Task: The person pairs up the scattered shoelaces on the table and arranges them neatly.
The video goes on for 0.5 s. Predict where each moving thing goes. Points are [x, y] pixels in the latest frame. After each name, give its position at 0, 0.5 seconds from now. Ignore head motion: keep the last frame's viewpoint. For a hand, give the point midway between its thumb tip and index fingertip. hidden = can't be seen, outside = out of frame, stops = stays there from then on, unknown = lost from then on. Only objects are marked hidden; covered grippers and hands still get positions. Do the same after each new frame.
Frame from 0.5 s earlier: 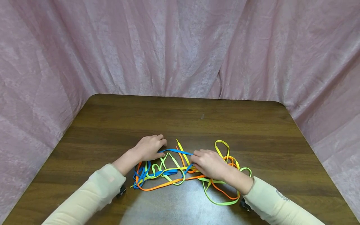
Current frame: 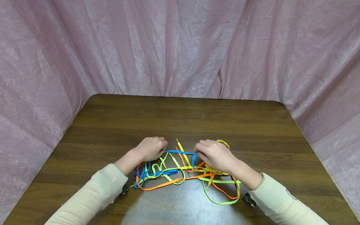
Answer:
right hand: [195, 153] [212, 144]

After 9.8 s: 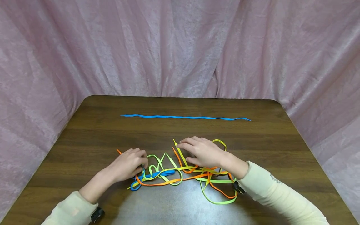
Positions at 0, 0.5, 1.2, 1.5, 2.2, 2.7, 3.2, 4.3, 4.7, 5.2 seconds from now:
blue shoelace: [150, 178] [145, 176] [139, 171] [135, 169] [134, 166] [133, 162] [138, 160] [161, 150] [166, 146] [171, 142]
left hand: [142, 167] [137, 159] [124, 147] [119, 146] [114, 143] [115, 142] [112, 143] [107, 142] [104, 141] [101, 141]
right hand: [180, 152] [173, 158] [160, 163] [154, 162] [142, 169] [137, 169] [143, 166] [173, 154] [185, 150] [198, 145]

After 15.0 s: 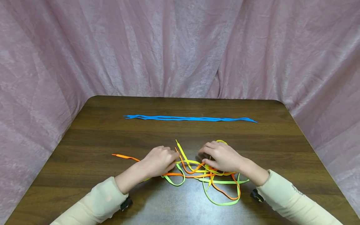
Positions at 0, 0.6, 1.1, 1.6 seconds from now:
yellow shoelace: [193, 162] [192, 160] [193, 153] [192, 148]
left hand: [171, 162] [175, 156] [165, 152] [154, 147]
right hand: [199, 157] [197, 164] [204, 156] [209, 151]

